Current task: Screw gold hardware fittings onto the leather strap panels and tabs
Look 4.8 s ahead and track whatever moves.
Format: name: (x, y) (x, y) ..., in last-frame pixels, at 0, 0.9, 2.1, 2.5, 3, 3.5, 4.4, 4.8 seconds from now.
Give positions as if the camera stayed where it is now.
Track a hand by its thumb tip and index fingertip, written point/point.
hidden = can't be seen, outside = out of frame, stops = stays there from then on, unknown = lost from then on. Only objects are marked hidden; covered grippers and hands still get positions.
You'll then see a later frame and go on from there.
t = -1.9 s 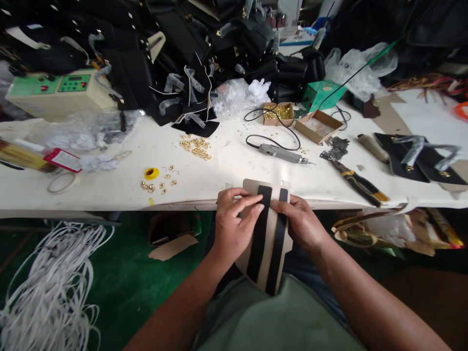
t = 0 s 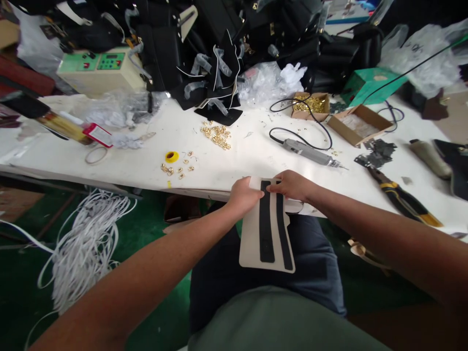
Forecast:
right hand: (266, 191)/(273, 194) (266, 189)/(271, 189) (342, 166)/(338, 166) (341, 172)/(339, 172) (347, 149)/(344, 153) (334, 153)/(335, 156) (353, 166)/(351, 167) (353, 165)/(350, 168)

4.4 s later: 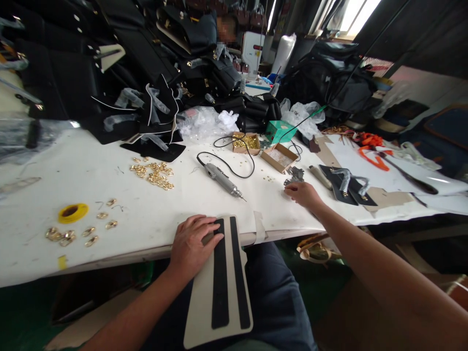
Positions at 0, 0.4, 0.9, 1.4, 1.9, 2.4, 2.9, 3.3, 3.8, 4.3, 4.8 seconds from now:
right hand: (286, 191)/(285, 192) (286, 190)/(284, 192) (273, 179)/(272, 180) (270, 180)/(273, 180) (270, 179)/(273, 180) (280, 190)/(279, 189) (276, 180)/(274, 181) (270, 179)/(270, 181) (269, 179)/(271, 181) (265, 185)/(266, 186) (266, 183)/(267, 186)

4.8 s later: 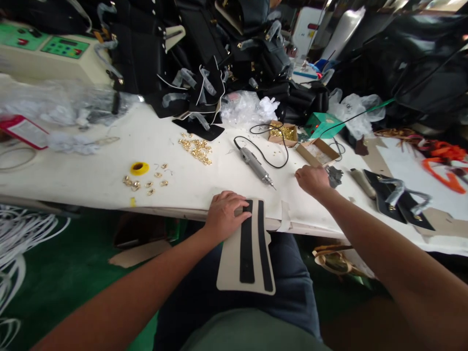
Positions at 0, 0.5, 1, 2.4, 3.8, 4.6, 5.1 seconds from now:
beige leather panel with black strips: (246, 246) (248, 249) (249, 252) (250, 251) (252, 254) stops
grey electric screwdriver: (256, 166) (256, 166) (256, 166) (256, 166) (276, 174) (276, 177) (280, 183)
small gold screw: (296, 175) (283, 184) (247, 210) (246, 209) hidden hidden hidden
right hand: (297, 175)/(297, 179) (281, 184)/(282, 187) (248, 209)/(249, 212) (248, 208)/(252, 215) (244, 183)/(255, 191) (244, 190)/(252, 199) (250, 191)/(257, 198)

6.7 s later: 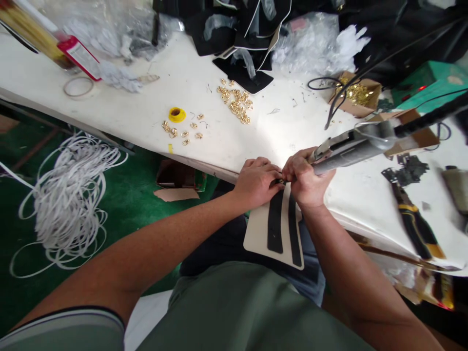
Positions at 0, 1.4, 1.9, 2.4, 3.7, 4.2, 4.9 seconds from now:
beige leather panel with black strips: (275, 222) (294, 236) (239, 250) (193, 199) (188, 204) (231, 217) (246, 229)
grey electric screwdriver: (345, 149) (304, 158) stops
gold hardware fitting: hidden hidden hidden hidden (199, 199) (239, 220) (255, 232)
left hand: (282, 187)/(282, 181) (266, 198)/(260, 175) (247, 251)/(250, 218) (200, 211)/(187, 185) (184, 207)/(192, 208) (225, 224)/(228, 228) (242, 239)/(245, 238)
right hand: (290, 157)/(294, 174) (313, 250)/(302, 241) (240, 236)/(246, 244) (172, 168)/(187, 179) (195, 207)/(199, 203) (239, 226)/(237, 229) (255, 234)/(248, 235)

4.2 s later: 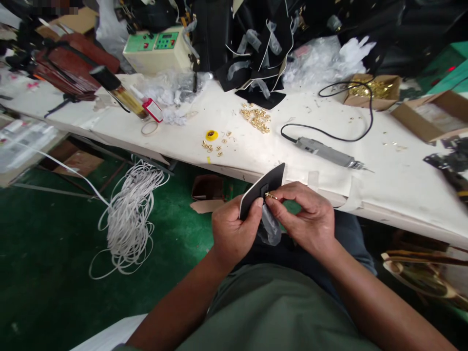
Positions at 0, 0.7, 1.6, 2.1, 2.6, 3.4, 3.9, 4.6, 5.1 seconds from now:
beige leather panel with black strips: (263, 195) (277, 205) (292, 202) (308, 220) (307, 215) (305, 202) (304, 200) (300, 204) (302, 204)
small gold screw: hidden hidden hidden (309, 248) (301, 239) (301, 222) (298, 220) stops
gold hardware fitting: (270, 196) (284, 205) hidden hidden hidden hidden hidden hidden hidden
left hand: (259, 201)/(261, 207) (274, 214)/(277, 216) (279, 231)/(287, 199) (305, 198)/(289, 177) (308, 195)/(302, 192) (309, 173)/(306, 168) (306, 170)/(307, 151) (309, 170)/(312, 167) (309, 171)/(312, 167)
right hand: (270, 200)/(269, 202) (285, 206)/(279, 208) (286, 219)/(291, 196) (318, 202)/(307, 207) (321, 198)/(323, 204) (313, 171)/(320, 175) (314, 171)/(319, 174) (367, 161)/(362, 163) (398, 149)/(395, 149)

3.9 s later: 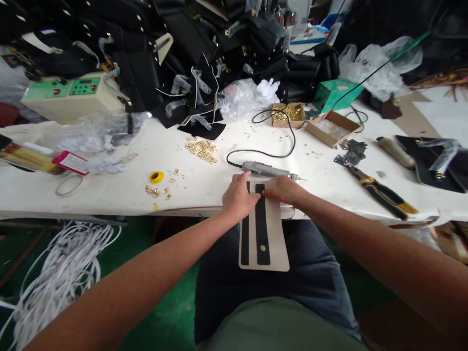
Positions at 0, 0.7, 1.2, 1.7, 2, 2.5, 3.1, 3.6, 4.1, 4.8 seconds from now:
beige leather panel with black strips: (263, 224) (260, 229) (262, 229) (263, 231) (264, 231) (264, 232) (264, 234) (264, 234) (265, 232) (264, 230)
small gold screw: hidden hidden hidden hidden hidden (319, 156) (260, 192) stops
left hand: (257, 195)/(254, 176) (260, 193)/(262, 189) (260, 194)/(261, 190) (262, 197)/(261, 190) (263, 197)/(262, 191) (264, 198)/(262, 191) (264, 197)/(262, 190) (266, 200)/(263, 190) stops
right hand: (264, 193)/(268, 195) (298, 176)/(297, 177) (318, 158)/(317, 158) (320, 155)/(322, 160) (320, 154)/(325, 158) (322, 155)/(323, 157) (261, 192)/(261, 195) (261, 193)/(263, 194) (260, 192)/(264, 195) (264, 170)/(266, 166)

